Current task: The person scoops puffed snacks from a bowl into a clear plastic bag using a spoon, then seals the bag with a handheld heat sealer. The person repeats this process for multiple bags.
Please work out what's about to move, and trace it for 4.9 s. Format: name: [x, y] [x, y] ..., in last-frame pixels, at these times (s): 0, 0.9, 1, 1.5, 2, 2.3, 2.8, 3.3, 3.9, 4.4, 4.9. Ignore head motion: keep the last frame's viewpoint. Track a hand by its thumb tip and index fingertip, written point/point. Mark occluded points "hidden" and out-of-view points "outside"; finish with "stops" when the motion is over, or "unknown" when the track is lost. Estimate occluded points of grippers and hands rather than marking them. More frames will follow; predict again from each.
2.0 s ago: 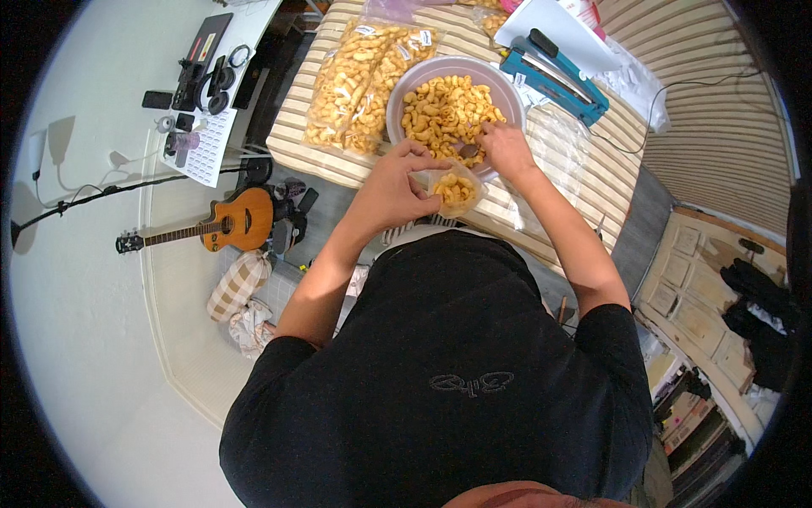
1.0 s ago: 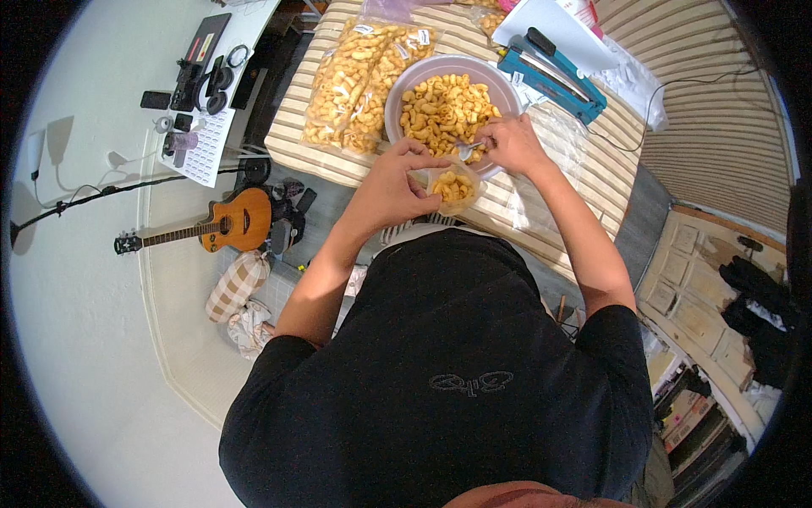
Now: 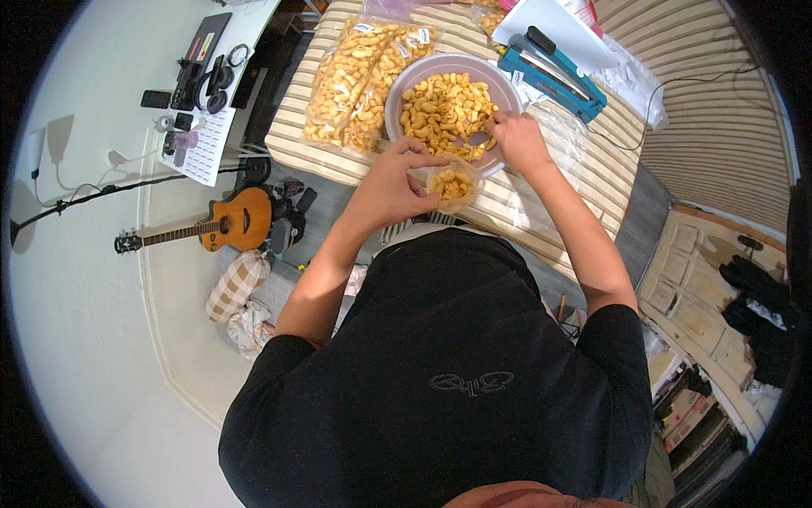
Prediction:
metal spoon: [483, 133] [479, 152] [479, 153] [472, 130] [475, 117] [476, 134] [462, 145] [470, 137] [458, 135] [477, 136] [469, 142]
right hand: [499, 138]/[492, 130] [491, 153]/[483, 150] [490, 151]/[481, 149] [500, 128]/[491, 123] [505, 120]/[492, 113] [492, 141]/[487, 132] [473, 147]/[464, 141] [494, 134]/[483, 130] [499, 135]/[481, 130] [490, 147]/[487, 133] [480, 146]/[474, 141]

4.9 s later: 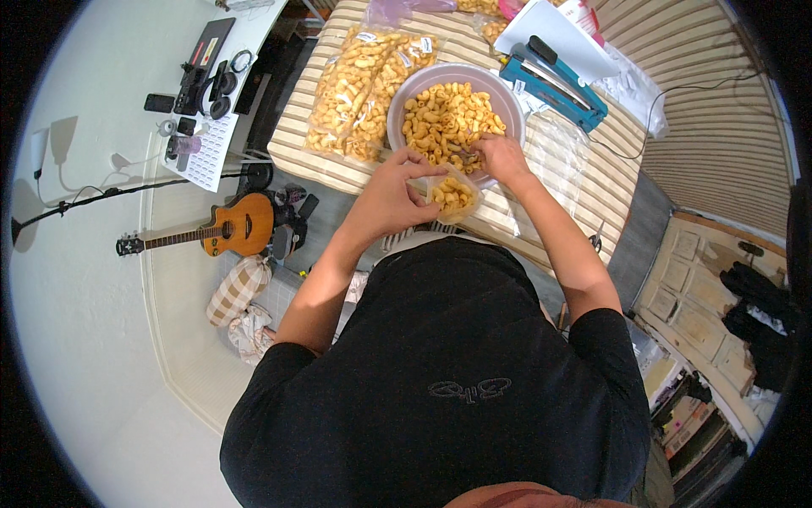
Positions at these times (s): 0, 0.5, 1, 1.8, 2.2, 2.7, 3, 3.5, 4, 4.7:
right hand: [481, 156]/[475, 150] [491, 143]/[485, 139] [499, 156]/[486, 150] [480, 157]/[479, 150] [484, 156]/[477, 149] [502, 137]/[494, 132] [504, 153]/[486, 147] [500, 153]/[496, 143] [480, 157]/[477, 156] [467, 159]/[466, 156]

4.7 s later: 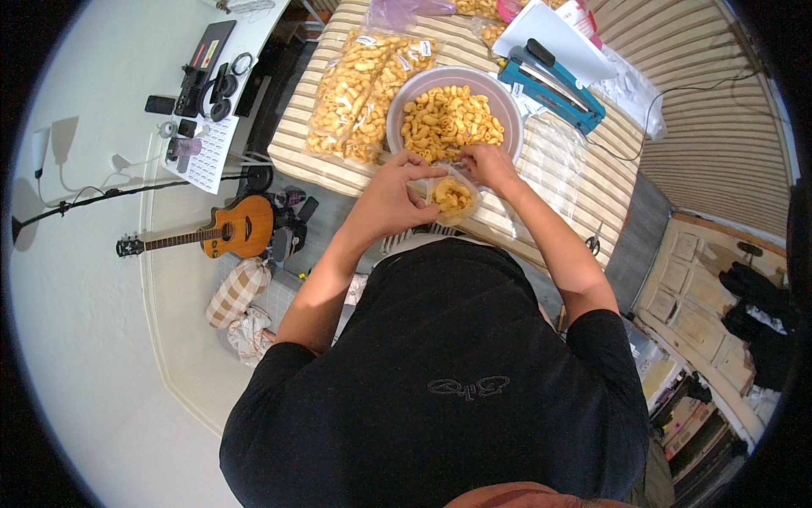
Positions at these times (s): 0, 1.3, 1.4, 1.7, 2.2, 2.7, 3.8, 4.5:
metal spoon: [459, 160] [478, 158] [478, 159] [465, 156] [470, 152] [465, 154] [474, 136] [465, 153]
right hand: [466, 162]/[465, 159] [493, 158]/[491, 153] [491, 161]/[490, 157] [476, 162]/[479, 159] [480, 155]/[483, 154] [474, 163]/[472, 155] [501, 142]/[491, 133] [482, 154]/[479, 148]

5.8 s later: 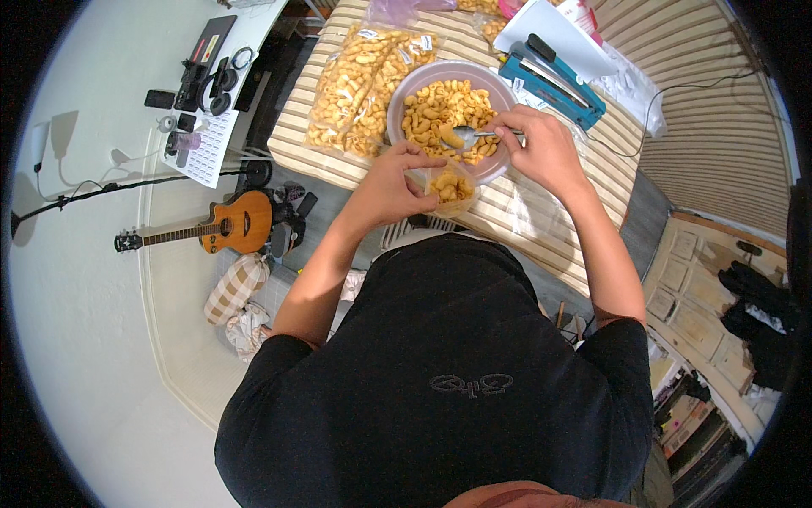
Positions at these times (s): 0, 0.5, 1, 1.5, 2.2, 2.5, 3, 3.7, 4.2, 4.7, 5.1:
metal spoon: [477, 133] [476, 132] [466, 145] [465, 152] [469, 145] [463, 151] [468, 147] [473, 129] [469, 150] stops
right hand: [502, 134]/[494, 127] [501, 136]/[493, 126] [475, 152]/[471, 138] [483, 152]/[473, 147] [480, 154]/[478, 143] [477, 158]/[472, 150] [488, 146]/[479, 142] [501, 130]/[493, 123] [484, 150]/[480, 144] [474, 156]/[470, 155] [484, 146]/[473, 144]

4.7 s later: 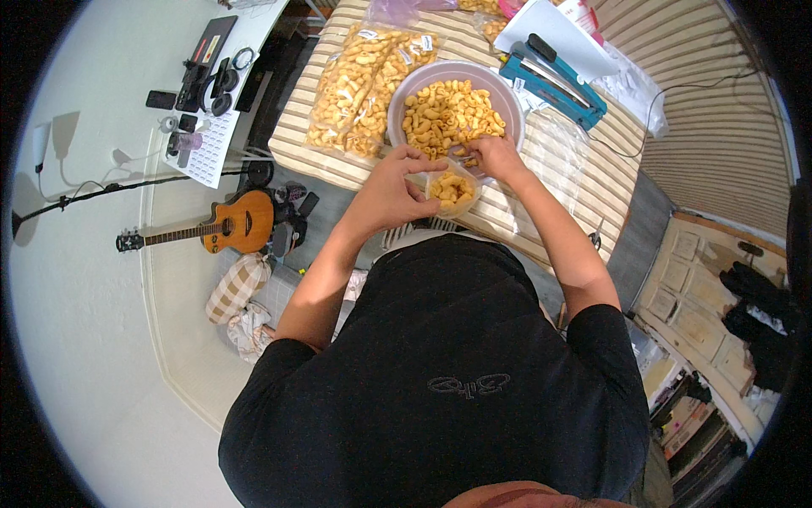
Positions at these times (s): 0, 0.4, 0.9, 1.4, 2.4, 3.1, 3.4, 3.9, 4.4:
metal spoon: [464, 152] [467, 150] [473, 147] [482, 142] [468, 147] [471, 148] [478, 132] [467, 146] [462, 155]
right hand: [476, 156]/[471, 155] [485, 146]/[475, 145] [503, 141]/[491, 137] [497, 143]/[493, 139] [485, 148]/[475, 142] [505, 146]/[491, 141] [507, 134]/[495, 126] [484, 152]/[477, 144] [477, 160]/[472, 154]

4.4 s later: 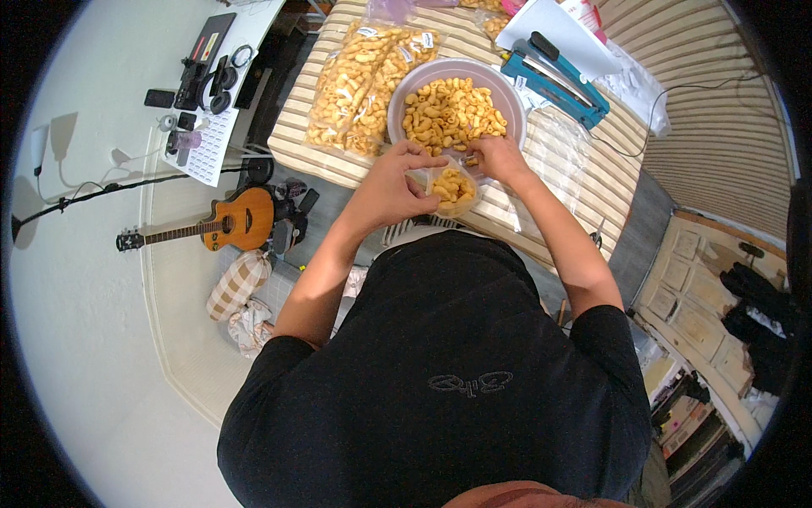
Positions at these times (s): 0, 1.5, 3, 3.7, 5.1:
metal spoon: [462, 154] [483, 135] [469, 135] [483, 134] [467, 153]
right hand: [477, 159]/[472, 153] [498, 140]/[497, 136] [494, 136]/[485, 131] [504, 141]/[500, 133] [480, 159]/[473, 155]

